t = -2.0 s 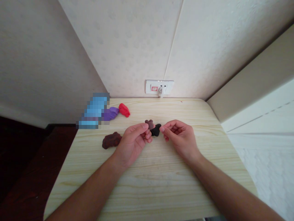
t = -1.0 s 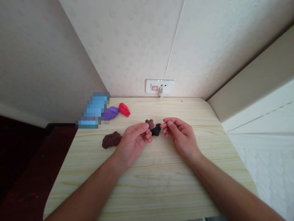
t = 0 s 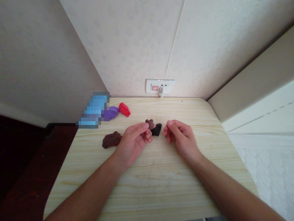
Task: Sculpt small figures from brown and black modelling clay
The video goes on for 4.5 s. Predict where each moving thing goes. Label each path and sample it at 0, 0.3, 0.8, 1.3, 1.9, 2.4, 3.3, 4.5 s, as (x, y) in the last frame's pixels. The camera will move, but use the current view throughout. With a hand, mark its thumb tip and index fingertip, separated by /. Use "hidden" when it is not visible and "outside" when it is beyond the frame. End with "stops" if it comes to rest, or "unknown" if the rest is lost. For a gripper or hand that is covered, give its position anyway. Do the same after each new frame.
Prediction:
small brown clay bear head: (150, 124) (150, 124) (150, 124) (150, 124) (151, 124) (155, 128) (155, 128) (157, 131)
left hand: (151, 123)/(152, 128) (150, 123)/(152, 128) (151, 124)/(150, 129) (150, 124)/(152, 128) (151, 124)/(152, 128) (155, 128)/(159, 129) (154, 128)/(159, 128) (160, 132)/(161, 135)
right hand: (167, 121)/(164, 131) (162, 126)/(160, 125) (159, 131)/(160, 125) (159, 131)/(161, 128) (162, 126)/(164, 130) (166, 127)/(165, 127) (164, 128)/(165, 130) (162, 133)/(162, 131)

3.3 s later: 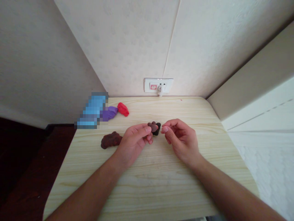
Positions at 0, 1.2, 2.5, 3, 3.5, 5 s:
left hand: (153, 127)/(158, 128) (158, 132)/(160, 134) (158, 133)/(161, 134) (158, 132)/(161, 135) (156, 131)/(161, 135) (160, 134)/(163, 133)
right hand: (163, 127)/(164, 130) (160, 133)/(160, 130) stops

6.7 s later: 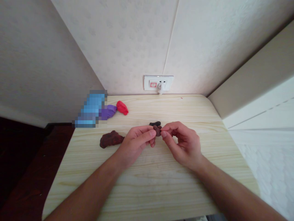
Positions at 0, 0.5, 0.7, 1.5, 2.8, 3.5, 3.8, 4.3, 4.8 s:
left hand: (158, 131)/(160, 137) (160, 134)/(162, 129) (161, 135)/(161, 128) (158, 130)/(160, 136) (155, 127)/(155, 140) (159, 134)/(160, 137) (159, 135)/(160, 134) (160, 136)/(161, 134) (157, 131)/(160, 132)

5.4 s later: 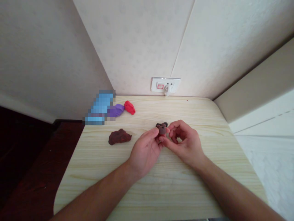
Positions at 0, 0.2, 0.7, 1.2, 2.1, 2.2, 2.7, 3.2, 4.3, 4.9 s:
small brown clay bear head: (162, 130) (165, 132) (156, 126) (154, 122) (154, 122) (155, 122) (158, 125) (158, 126) (157, 123) (157, 122)
left hand: (160, 129)/(167, 129) (163, 131)/(169, 133) (155, 124)/(160, 126) (153, 123)/(158, 123) (155, 123)/(158, 123) (155, 124)/(158, 124) (157, 126)/(162, 126) (155, 127)/(163, 127) (159, 126)/(160, 122) (155, 123)/(158, 122)
right hand: (161, 140)/(167, 132) (163, 137)/(169, 133) (167, 132)/(165, 129) (171, 126)/(172, 125) (172, 125)/(171, 129) (177, 123)/(172, 129) (170, 128)/(168, 127) (176, 126)/(171, 133) (169, 132)/(168, 138) (166, 133)/(168, 131)

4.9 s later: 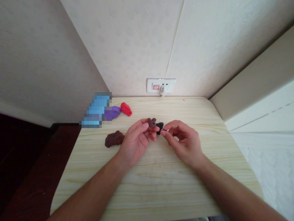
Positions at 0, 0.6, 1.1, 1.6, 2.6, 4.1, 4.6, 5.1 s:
small brown clay bear head: (152, 123) (153, 124) (154, 127) (155, 128) (158, 131) (155, 127) stops
left hand: (151, 124)/(153, 123) (160, 132)/(153, 123) (162, 134)/(153, 125) (163, 135)/(156, 127) (164, 140)/(162, 131) (161, 134)/(155, 126) stops
right hand: (162, 133)/(164, 131) (161, 136)/(158, 133) (161, 135)/(158, 134) (166, 129)/(161, 123) (163, 132)/(161, 129) (163, 136)/(159, 135) (163, 136)/(162, 137) (163, 136)/(163, 136)

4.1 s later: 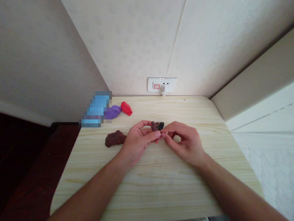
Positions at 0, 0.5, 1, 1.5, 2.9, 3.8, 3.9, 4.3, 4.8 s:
right hand: (163, 136)/(160, 135) (164, 136)/(162, 137) (164, 136)/(163, 136) (163, 136)/(161, 136) (163, 139)/(163, 138) (164, 140)/(164, 142) (164, 141)/(164, 143) (176, 129)/(176, 133) (171, 126)/(171, 137)

